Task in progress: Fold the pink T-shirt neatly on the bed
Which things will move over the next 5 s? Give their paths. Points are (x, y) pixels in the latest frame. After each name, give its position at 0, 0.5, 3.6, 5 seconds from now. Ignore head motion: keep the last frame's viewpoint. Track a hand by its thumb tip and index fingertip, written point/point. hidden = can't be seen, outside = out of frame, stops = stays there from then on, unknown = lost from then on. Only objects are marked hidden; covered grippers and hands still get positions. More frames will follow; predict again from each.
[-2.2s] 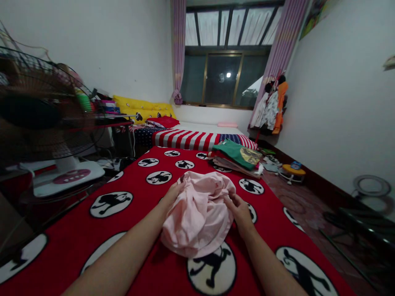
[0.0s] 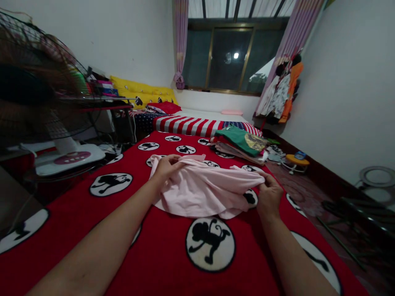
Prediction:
pink T-shirt: (202, 187) (206, 186) (201, 223) (197, 226)
left hand: (186, 163)/(182, 160) (157, 160)/(149, 151) (147, 153)/(151, 154) (152, 151)/(147, 152)
right hand: (255, 180)/(254, 172) (274, 183)/(283, 173) (284, 179)/(284, 175) (218, 198)/(216, 198)

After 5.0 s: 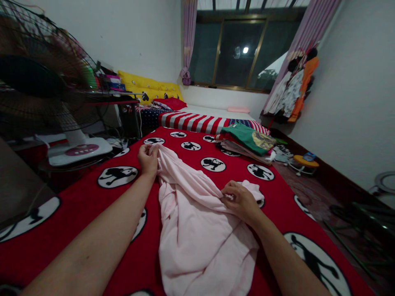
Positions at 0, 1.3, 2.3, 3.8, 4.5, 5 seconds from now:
pink T-shirt: (201, 222) (211, 215) (200, 185) (194, 186) (198, 200) (201, 193)
left hand: (158, 145)/(153, 146) (164, 161)/(167, 158) (146, 223)/(156, 208) (107, 177)/(101, 187) (194, 171)/(200, 167) (216, 172)/(212, 163)
right hand: (222, 195)/(221, 195) (264, 202)/(256, 194) (253, 248)/(245, 215) unknown

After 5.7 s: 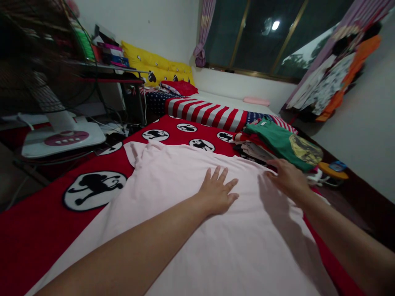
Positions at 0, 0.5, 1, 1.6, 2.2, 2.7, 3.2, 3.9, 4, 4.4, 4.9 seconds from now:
pink T-shirt: (213, 218) (209, 212) (212, 210) (218, 207) (213, 219) (212, 220) (205, 215) (206, 220) (208, 223) (214, 237) (222, 234)
left hand: (239, 195)/(238, 179) (221, 175)/(220, 161) (186, 152)/(186, 149) (194, 146)/(194, 137) (201, 175)/(200, 159) (199, 189)/(200, 172) unknown
right hand: (265, 172)/(265, 166) (245, 168)/(245, 163) (254, 169)/(263, 159) (265, 166)/(265, 164) (259, 184)/(264, 169) (252, 195)/(253, 181) (220, 191)/(220, 182) (223, 191)/(221, 182) (223, 191)/(221, 182) (226, 195)/(222, 188) (241, 188)/(233, 191)

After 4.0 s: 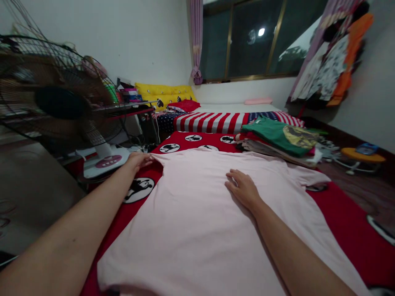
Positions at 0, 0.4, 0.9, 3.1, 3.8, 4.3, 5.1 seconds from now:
pink T-shirt: (219, 210) (226, 220) (233, 218) (246, 211) (244, 196) (243, 197) (245, 207)
right hand: (227, 182)/(225, 176) (230, 184)/(227, 180) (240, 176)/(235, 180) (270, 167)/(271, 161) (212, 147)/(214, 147) (210, 146)/(211, 146) (212, 159)/(212, 155)

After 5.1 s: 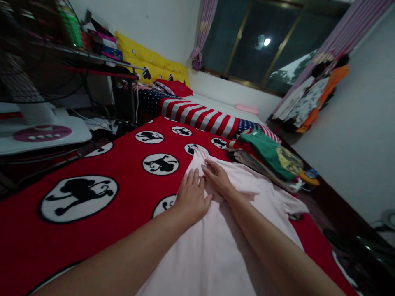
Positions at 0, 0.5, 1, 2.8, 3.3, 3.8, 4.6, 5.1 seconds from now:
pink T-shirt: (225, 224) (229, 233) (230, 232) (213, 242) (209, 252) (212, 237) (216, 222) (216, 222)
left hand: (213, 194)/(204, 175) (212, 194)/(204, 175) (212, 194)/(204, 176) (210, 191)/(220, 183) (225, 163)/(229, 159) (206, 158)/(208, 161) (207, 174)/(213, 161) (211, 174)/(214, 163)
right hand: (205, 167)/(204, 160) (307, 202)/(307, 207) (286, 199)/(291, 201) unknown

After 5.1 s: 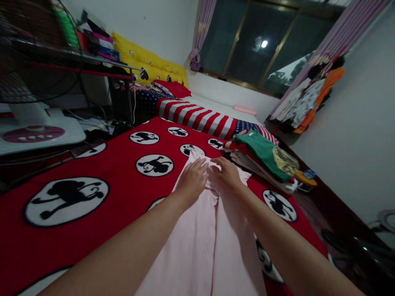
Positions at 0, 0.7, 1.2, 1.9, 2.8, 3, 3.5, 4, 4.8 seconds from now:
pink T-shirt: (210, 224) (209, 227) (207, 215) (208, 217) (201, 261) (201, 261) (206, 272) (223, 282) (218, 202)
left hand: (205, 175)/(208, 164) (222, 189)/(225, 178) (254, 267)/(258, 228) (254, 266)/(256, 228) (226, 202)/(231, 198) (192, 224)/(203, 225) outside unknown
right hand: (214, 167)/(211, 164) (247, 174)/(247, 175) (245, 168)/(244, 168) (234, 166)/(234, 165) (267, 283)/(256, 261) outside outside outside (255, 227)/(255, 207)

